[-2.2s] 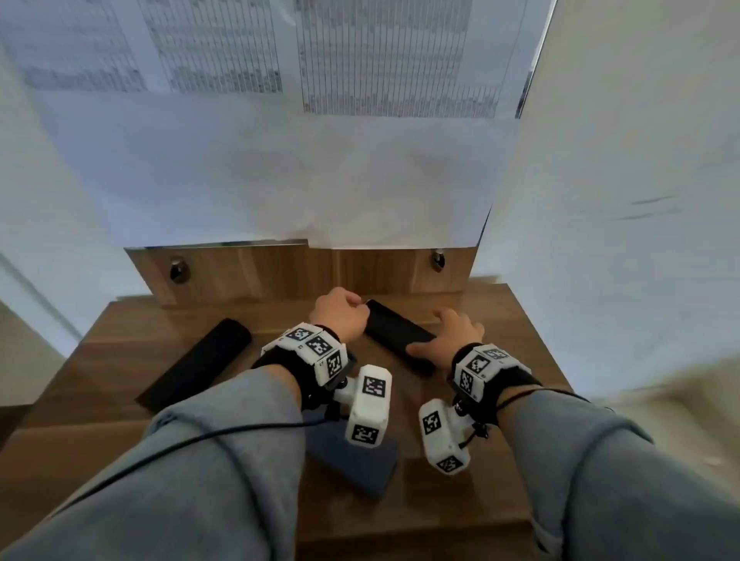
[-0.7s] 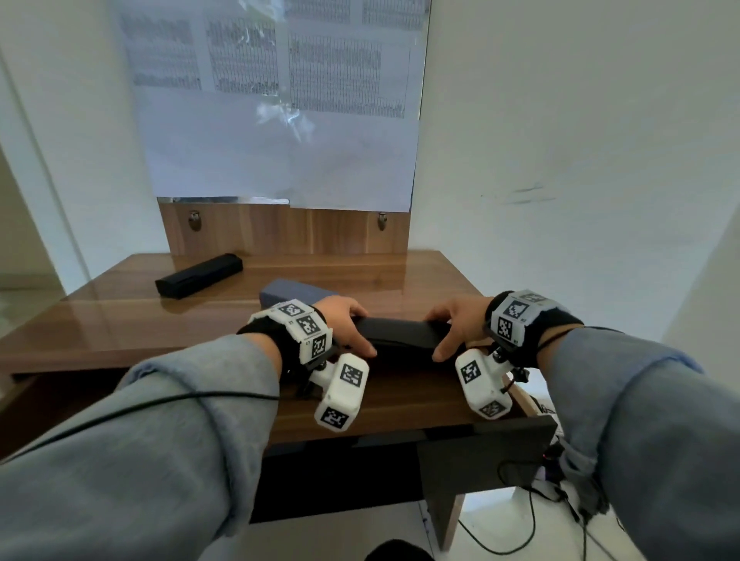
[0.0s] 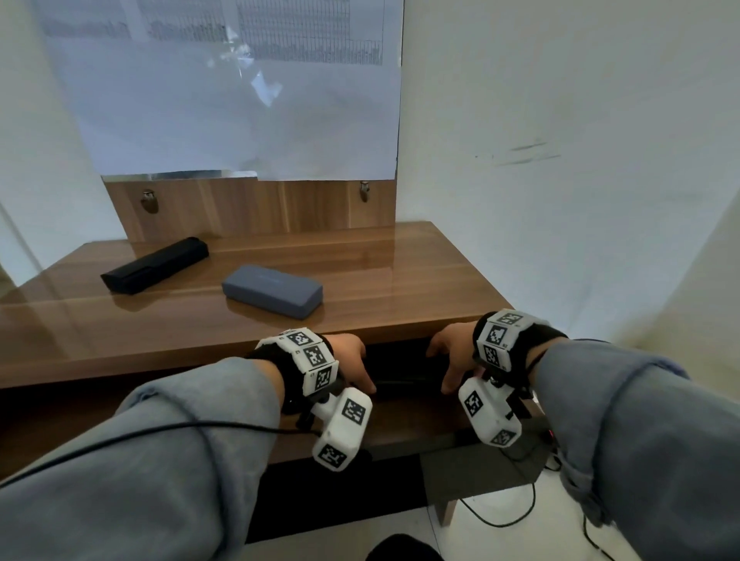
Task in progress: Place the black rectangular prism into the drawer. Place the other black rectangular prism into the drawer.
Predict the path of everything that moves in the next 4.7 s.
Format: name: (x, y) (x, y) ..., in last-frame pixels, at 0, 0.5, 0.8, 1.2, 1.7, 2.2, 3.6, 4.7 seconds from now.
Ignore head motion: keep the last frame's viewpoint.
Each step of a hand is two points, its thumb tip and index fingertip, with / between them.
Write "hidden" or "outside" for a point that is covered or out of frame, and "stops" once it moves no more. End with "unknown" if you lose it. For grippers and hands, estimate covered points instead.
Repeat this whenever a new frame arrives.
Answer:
black rectangular case: (402, 364) (407, 367) (409, 389) (410, 373) (394, 362) (385, 367) stops
black rectangular case: (156, 265) (156, 265) (156, 265) (156, 265) (156, 265) (156, 265) (189, 248) (414, 368)
left hand: (376, 388)/(365, 379) (381, 386)/(367, 379) (376, 394)/(366, 390) (383, 386)/(369, 379) (376, 371)/(370, 365) (202, 286)/(201, 283) (128, 264)/(127, 255) (391, 391)/(386, 356)
right hand: (444, 389)/(430, 351) (448, 386)/(440, 368) (440, 399)/(451, 399) (441, 382)/(452, 383) (411, 364)/(415, 362) (235, 288)/(235, 289) (201, 263)/(208, 218) (461, 388)/(443, 355)

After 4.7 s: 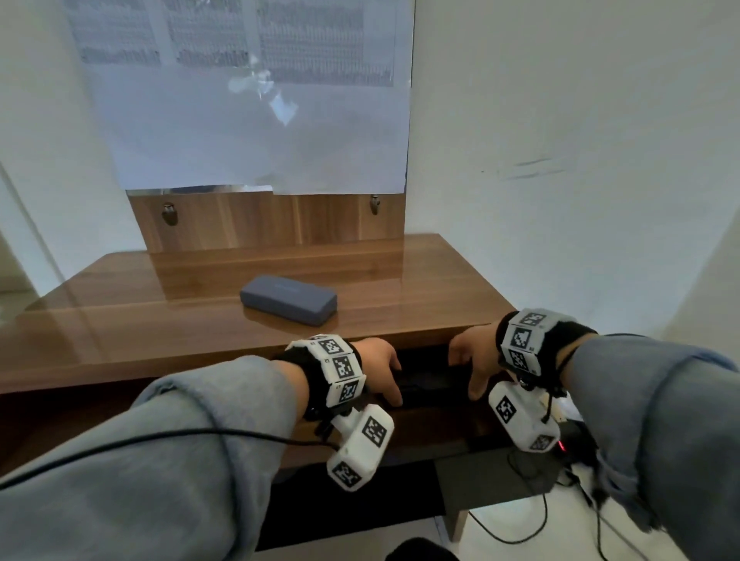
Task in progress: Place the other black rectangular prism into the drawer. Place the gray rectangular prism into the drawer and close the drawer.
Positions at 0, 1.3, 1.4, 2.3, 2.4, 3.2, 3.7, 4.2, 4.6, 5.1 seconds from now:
black rectangular case: (425, 376) (430, 404) (430, 404) (430, 404) (430, 404) (430, 404) hidden hidden hidden hidden
gray rectangular case: (288, 300) (303, 299) (296, 297) (405, 353) (421, 368) (447, 430) (433, 433) hidden hidden hidden
wooden drawer with black front: (324, 463) (324, 463) (324, 463) (324, 463) (324, 463) (324, 463) (324, 463) (324, 463) (316, 416) (315, 397)
left hand: (405, 396)/(399, 362) (294, 318)/(282, 319) (278, 312)/(265, 314) (367, 375)/(363, 330) (384, 396)/(372, 356) (405, 443)/(403, 415) (396, 413)/(381, 418) (244, 506)/(248, 468) (247, 461)/(274, 361) (264, 403)/(262, 323)
right hand: (474, 394)/(455, 362) (300, 311)/(326, 287) (293, 314)/(319, 295) (448, 362)/(434, 334) (466, 378)/(444, 347) (498, 413)/(471, 402) (418, 431)/(410, 410) (299, 494)/(305, 449) (303, 454)/(296, 384) (299, 399)/(292, 336)

